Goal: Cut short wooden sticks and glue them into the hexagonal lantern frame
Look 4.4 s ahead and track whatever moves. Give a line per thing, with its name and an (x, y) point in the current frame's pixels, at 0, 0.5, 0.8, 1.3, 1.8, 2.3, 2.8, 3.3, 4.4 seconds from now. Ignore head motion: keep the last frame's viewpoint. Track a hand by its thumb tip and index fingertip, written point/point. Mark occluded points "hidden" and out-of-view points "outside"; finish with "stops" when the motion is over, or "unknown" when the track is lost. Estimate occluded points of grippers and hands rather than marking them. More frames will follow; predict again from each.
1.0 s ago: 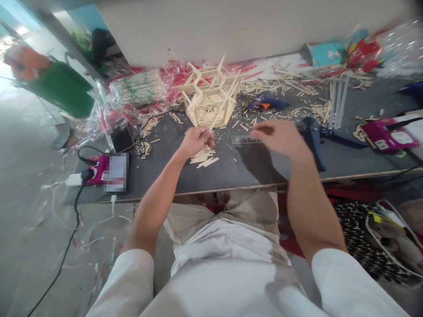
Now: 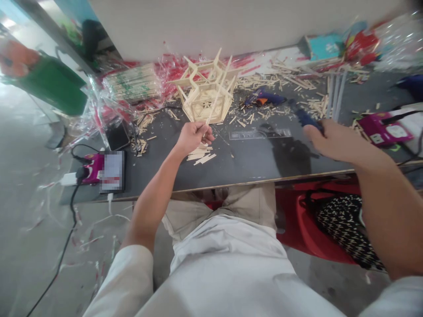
blue-handled cutting pliers: (284, 134) (234, 138) (229, 138) (228, 140) (232, 153) (243, 148) (313, 129) (319, 131) (318, 130)
thin wooden stick: (219, 92) (231, 110) (230, 110) (228, 113) (225, 128) (218, 141) (218, 141) (218, 141) (213, 112)
left hand: (208, 126)/(209, 135) (211, 138)/(211, 146) (211, 138)/(210, 147) (209, 141)/(210, 150) (210, 159)/(214, 165) (204, 148)/(206, 157) (194, 138)/(197, 142) (200, 134)/(201, 140) (211, 131)/(210, 131)

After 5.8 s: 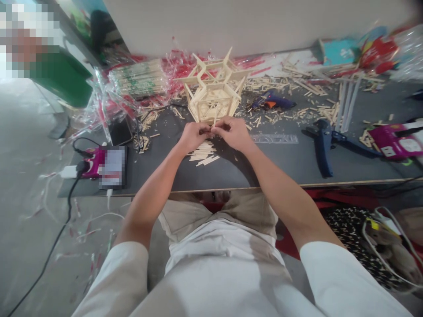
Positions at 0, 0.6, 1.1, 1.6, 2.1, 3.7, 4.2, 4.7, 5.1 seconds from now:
blue-handled cutting pliers: (327, 140) (327, 140) (327, 140) (327, 140) (327, 140) (334, 137) (258, 144) (236, 139) (233, 139)
thin wooden stick: (215, 119) (214, 118) (213, 118) (216, 117) (221, 116) (210, 128) (218, 122) (212, 121) (215, 125)
left hand: (212, 135)/(210, 137) (211, 135)/(208, 137) (211, 135)/(208, 137) (212, 134)/(210, 136) (221, 129)/(220, 136) (206, 129)/(209, 137) (210, 131)/(211, 140) (205, 129)/(209, 137) (208, 135)/(211, 141)
right hand: (210, 130)/(213, 131) (210, 130)/(212, 131) (210, 130)/(211, 131) (211, 129)/(214, 130) (211, 123)/(220, 129) (334, 146)/(341, 138) (247, 156)/(255, 156) (232, 150)/(238, 154) (225, 147)/(231, 148)

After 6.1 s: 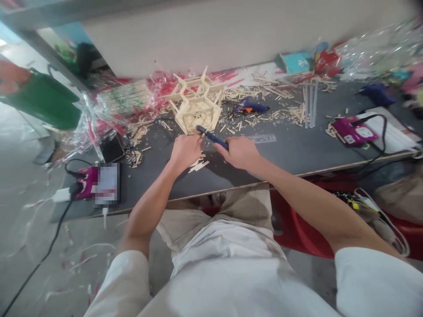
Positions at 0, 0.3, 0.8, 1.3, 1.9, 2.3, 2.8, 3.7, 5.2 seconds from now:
blue-handled cutting pliers: (219, 143) (228, 141) (285, 133) (299, 137) (295, 135) stops
thin wooden stick: (202, 134) (205, 135) (210, 138) (210, 138) (208, 140) (205, 142) (205, 138) (203, 138) (208, 131)
left hand: (198, 141)/(198, 147) (193, 140)/(194, 147) (191, 145)/(193, 147) (191, 147)/(193, 151) (198, 145)/(198, 151) (200, 140)/(202, 145) (201, 140)/(203, 139) (202, 144)/(200, 135) (213, 137)/(208, 148)
right hand: (213, 144)/(226, 150) (225, 145)/(237, 148) (280, 140)/(290, 135) (295, 142)/(311, 136) (221, 138)/(216, 140) (216, 138)/(212, 143) (206, 136)/(208, 136) (202, 140)/(205, 142) (201, 130)/(210, 139)

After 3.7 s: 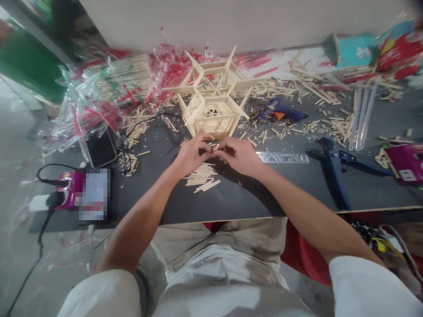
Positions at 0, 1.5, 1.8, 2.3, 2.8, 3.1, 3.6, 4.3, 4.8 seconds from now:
blue-handled cutting pliers: (336, 162) (336, 162) (336, 162) (338, 164) (328, 165) (258, 166) (241, 164) stops
thin wooden stick: (215, 147) (225, 144) (217, 146) (217, 147) (216, 144) (216, 146) (219, 150) stops
left hand: (213, 154)/(212, 142) (230, 153)/(222, 165) (223, 154)/(215, 164) (222, 156)/(216, 166) (217, 153)/(214, 163) (214, 156)/(215, 166) (214, 160)/(214, 171) stops
right hand: (215, 152)/(218, 154) (218, 148)/(226, 154) (238, 160)/(243, 155) (331, 169)/(352, 161) (316, 171)/(325, 173) (249, 167)/(264, 183) (229, 167)/(245, 179) (233, 172)/(246, 175) (229, 166)/(246, 182)

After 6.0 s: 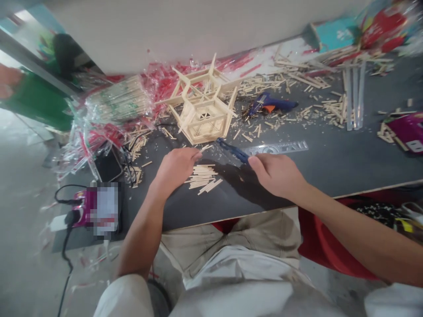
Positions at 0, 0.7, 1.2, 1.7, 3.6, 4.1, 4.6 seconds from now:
blue-handled cutting pliers: (243, 158) (321, 154) (326, 155) (326, 153) stops
left hand: (198, 155)/(199, 164) (162, 148)/(164, 149) (137, 129)/(136, 129) (131, 131)/(133, 130) unknown
right hand: (247, 157)/(256, 175) (320, 160)/(331, 155) (314, 161)/(335, 156) (309, 157)/(341, 155) (313, 160)/(343, 148) stops

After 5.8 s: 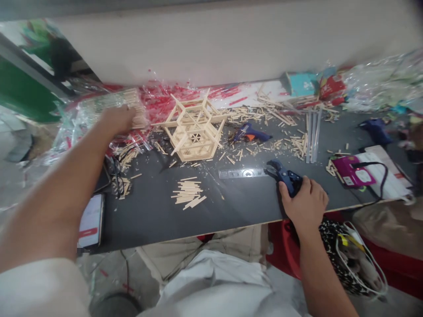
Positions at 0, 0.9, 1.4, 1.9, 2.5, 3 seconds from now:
bunch of plastic-wrapped chopsticks: (126, 119) hidden hidden (92, 167) stops
single wrapped pair of chopsticks: hidden hidden hidden hidden (156, 162) (176, 165)
right hand: (281, 183)/(302, 176) (281, 185)/(301, 177) (281, 184)/(302, 176) (281, 185)/(303, 176) (188, 204)/(188, 177) (188, 202)/(186, 188)

